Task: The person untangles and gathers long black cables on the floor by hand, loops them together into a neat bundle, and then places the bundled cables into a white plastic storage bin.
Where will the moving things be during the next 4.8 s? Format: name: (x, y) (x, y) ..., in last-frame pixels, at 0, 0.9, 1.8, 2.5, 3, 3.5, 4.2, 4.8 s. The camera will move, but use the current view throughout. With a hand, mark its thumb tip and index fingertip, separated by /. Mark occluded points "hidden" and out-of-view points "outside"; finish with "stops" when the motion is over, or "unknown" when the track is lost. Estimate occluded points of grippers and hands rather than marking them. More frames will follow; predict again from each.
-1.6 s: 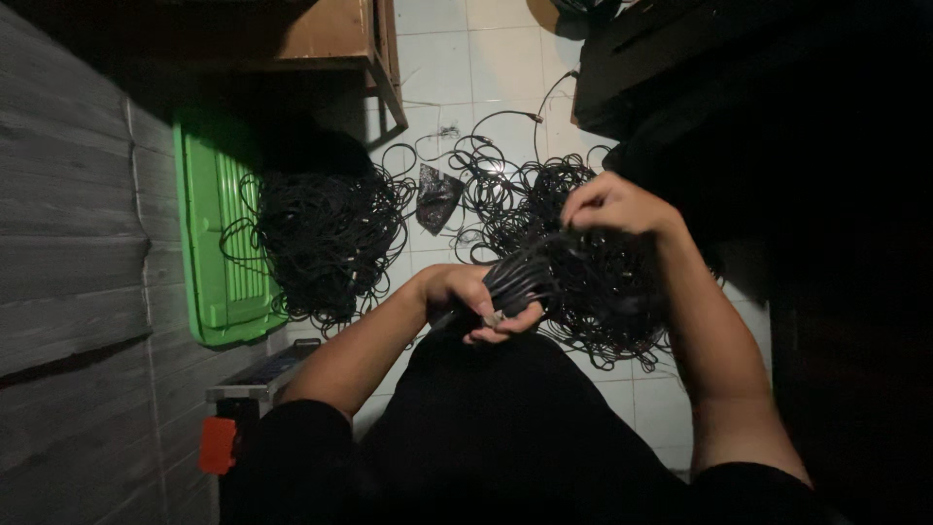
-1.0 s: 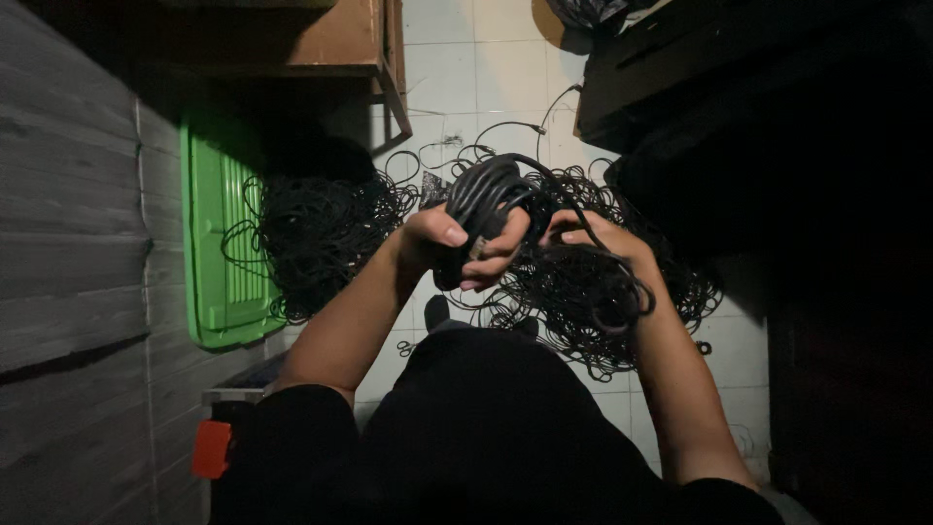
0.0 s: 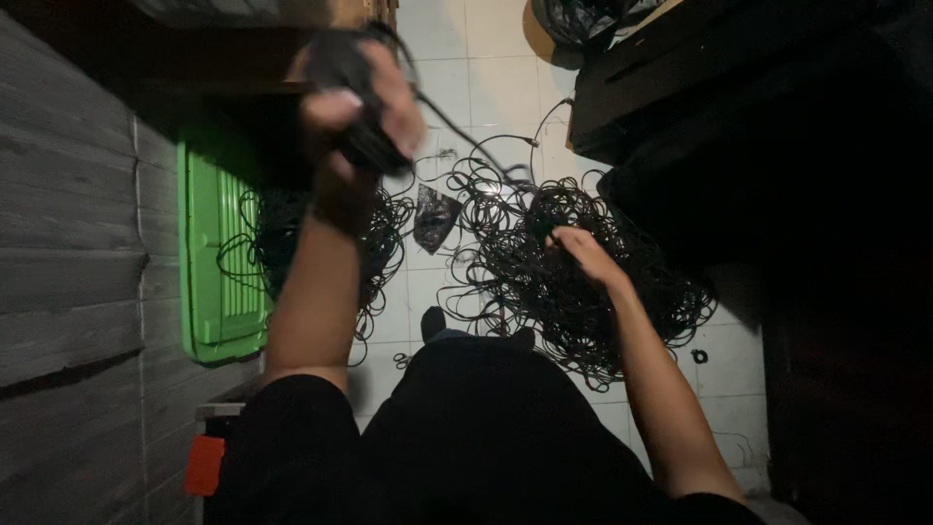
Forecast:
coiled black cable bundle: (354, 99) (463, 154) (416, 113) (511, 259) (432, 184) (471, 234) (538, 307) (464, 189)
left hand: (352, 109)/(381, 101) (461, 189)/(483, 181) (452, 103)/(455, 118) (489, 229)/(532, 275) (395, 139)/(443, 156) (512, 242)/(491, 256) (550, 306)/(566, 332) (462, 172)/(484, 161)
right hand: (559, 235)/(556, 246) (620, 179)/(618, 179) (568, 278)/(574, 261) (583, 202)/(579, 211) (506, 257)/(509, 266) (540, 284)/(530, 268) (571, 260)/(556, 267) (557, 308)/(548, 304)

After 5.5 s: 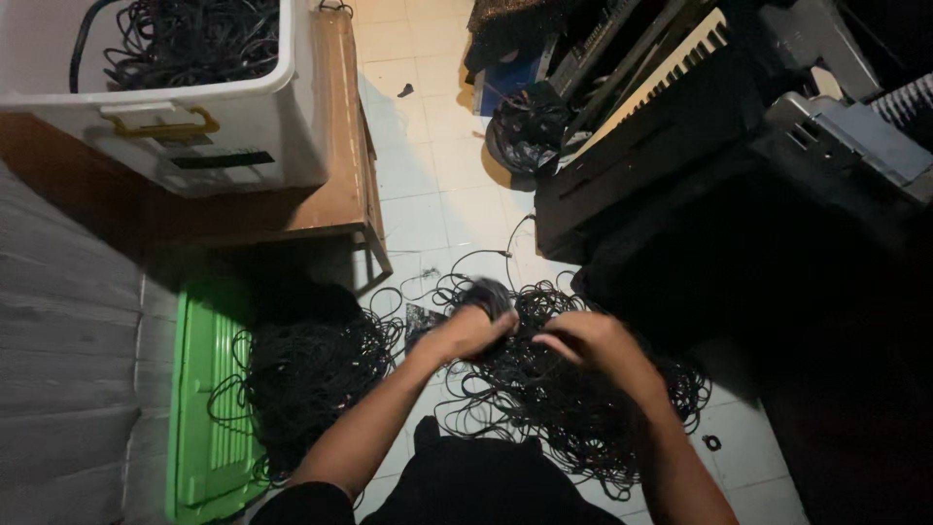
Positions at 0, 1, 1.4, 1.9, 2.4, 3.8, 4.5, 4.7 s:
coiled black cable bundle: (485, 303) (481, 296) (416, 242) (459, 254) (511, 343) (505, 384) (485, 350) (475, 333)
left hand: (517, 317)/(505, 331) (475, 281)/(513, 292) (405, 220)/(433, 219) (482, 262)/(484, 282) (509, 361)/(520, 371) (538, 384)/(531, 396) (481, 350)/(511, 369) (465, 325)/(488, 350)
right hand: (547, 346)/(546, 332) (531, 330)/(519, 323) (518, 343)/(511, 328) (621, 308)/(607, 302) (645, 264)/(634, 268) (563, 281)/(564, 291) (575, 298)/(570, 326) (605, 299)/(569, 352)

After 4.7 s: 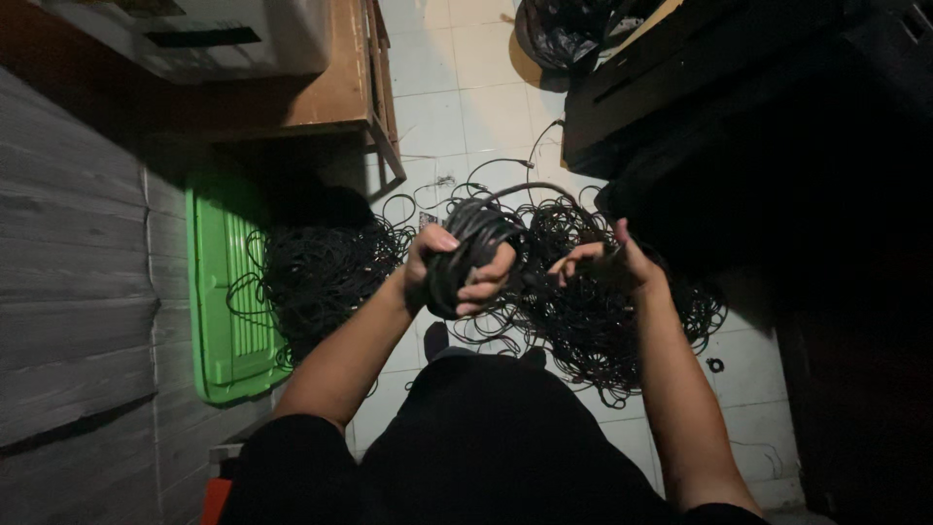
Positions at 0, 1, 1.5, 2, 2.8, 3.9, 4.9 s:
coiled black cable bundle: (469, 251) (366, 139) (487, 221) (516, 317) (409, 184) (501, 292) (498, 269)
left hand: (450, 243)/(476, 272) (370, 120)/(384, 117) (524, 227)/(508, 246) (522, 305)/(547, 349) (439, 187)/(444, 175) (515, 269)/(529, 291) (528, 246)/(530, 271)
right hand: (622, 220)/(574, 274) (535, 296)/(535, 291) (586, 258)/(587, 246) (557, 246)/(556, 250) (507, 317)/(508, 298) (559, 233)/(565, 220) (574, 229)/(580, 224)

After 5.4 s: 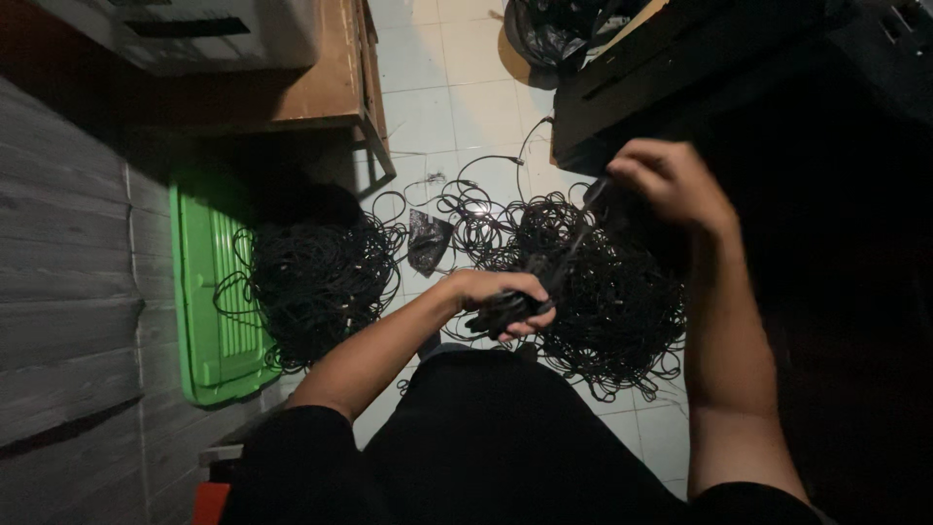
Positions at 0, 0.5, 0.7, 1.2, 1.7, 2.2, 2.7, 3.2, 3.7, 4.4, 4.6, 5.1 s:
coiled black cable bundle: (507, 306) (514, 301) (489, 278) (385, 171) (420, 167) (528, 291) (438, 183) (469, 181) (501, 258) (478, 230) (475, 234) (411, 199)
left hand: (545, 298)/(529, 324) (511, 302)/(534, 322) (477, 251)/(499, 280) (328, 138)/(371, 148) (423, 138)/(439, 133) (524, 251)/(554, 296) (408, 160)/(448, 162) (509, 211)/(499, 211) (489, 222)/(538, 260) (469, 202)/(505, 229) (463, 202)/(498, 228) (366, 162)/(412, 177)
right hand: (618, 164)/(616, 168) (590, 216)/(581, 215) (583, 219)/(547, 255) (524, 253)/(518, 276) (496, 295)/(513, 295) (578, 231)/(579, 221) (525, 270)/(522, 286) (538, 270)/(539, 263) (554, 220)/(554, 203) (534, 222)/(530, 191) (525, 223)/(516, 187) (574, 202)/(571, 206)

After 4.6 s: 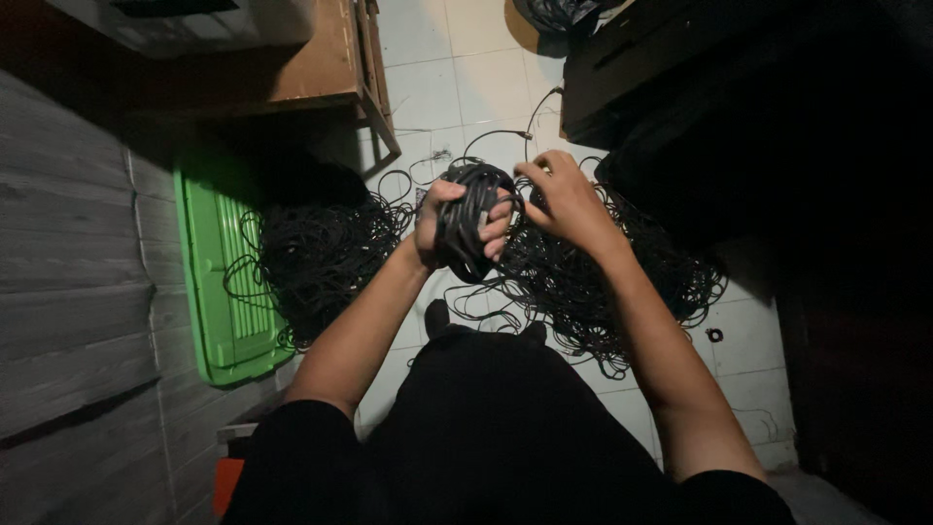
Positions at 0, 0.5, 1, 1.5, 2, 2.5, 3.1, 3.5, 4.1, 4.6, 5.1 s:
coiled black cable bundle: (472, 217) (406, 181) (319, 157) (418, 156) (296, 90) (503, 203) (461, 185) (378, 117) (518, 248) (486, 217) (483, 211)
left hand: (457, 185)/(494, 211) (355, 144)/(404, 159) (218, 152)/(309, 158) (338, 127)/(415, 145) (237, 64)/(290, 56) (529, 201)/(537, 217) (410, 140)/(471, 160) (410, 106)/(416, 90) (502, 219)/(553, 258) (452, 189)/(512, 213) (444, 176)/(510, 198)
right hand: (525, 204)/(516, 166) (578, 180)/(575, 184) (662, 213)/(661, 217) (573, 200)/(523, 238) (535, 275)/(539, 289) (603, 175)/(610, 168) (552, 220)/(556, 242) (518, 279)/(515, 277) (577, 188)/(579, 185) (538, 196)/(530, 181) (528, 201)/(522, 192)

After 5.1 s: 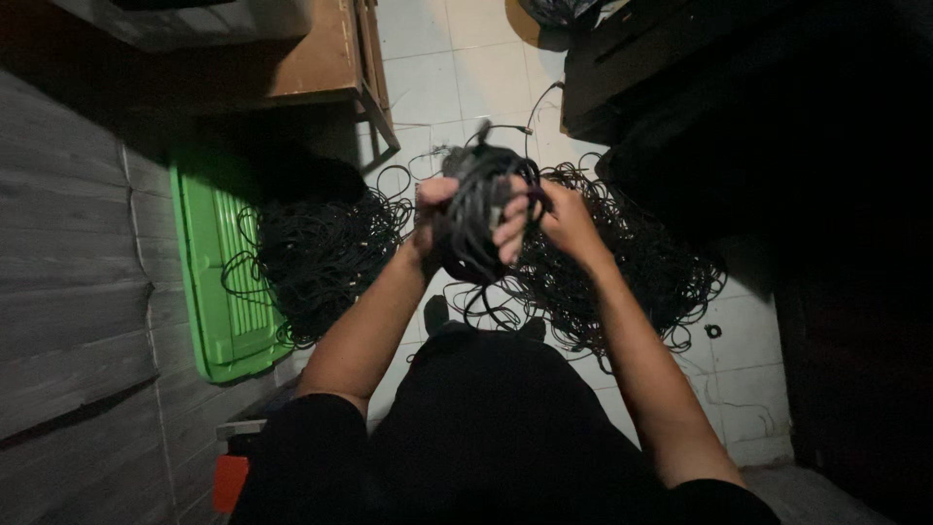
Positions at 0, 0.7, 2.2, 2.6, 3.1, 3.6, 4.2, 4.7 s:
coiled black cable bundle: (484, 213) (476, 205) (480, 174) (498, 255) (500, 262) (403, 146) (423, 144) (457, 165)
left hand: (445, 180)/(512, 201) (445, 187)/(510, 201) (515, 221)/(510, 205) (528, 222)/(537, 255) (492, 212)/(517, 267) (315, 110)/(395, 133) (338, 112)/(417, 111) (493, 186)/(494, 193)
right hand: (530, 201)/(523, 192) (575, 162)/(555, 141) (569, 222)/(565, 200) (587, 209)/(585, 197) (601, 172)/(599, 168) (549, 240)/(541, 238) (504, 228)/(500, 239) (562, 243)/(558, 233)

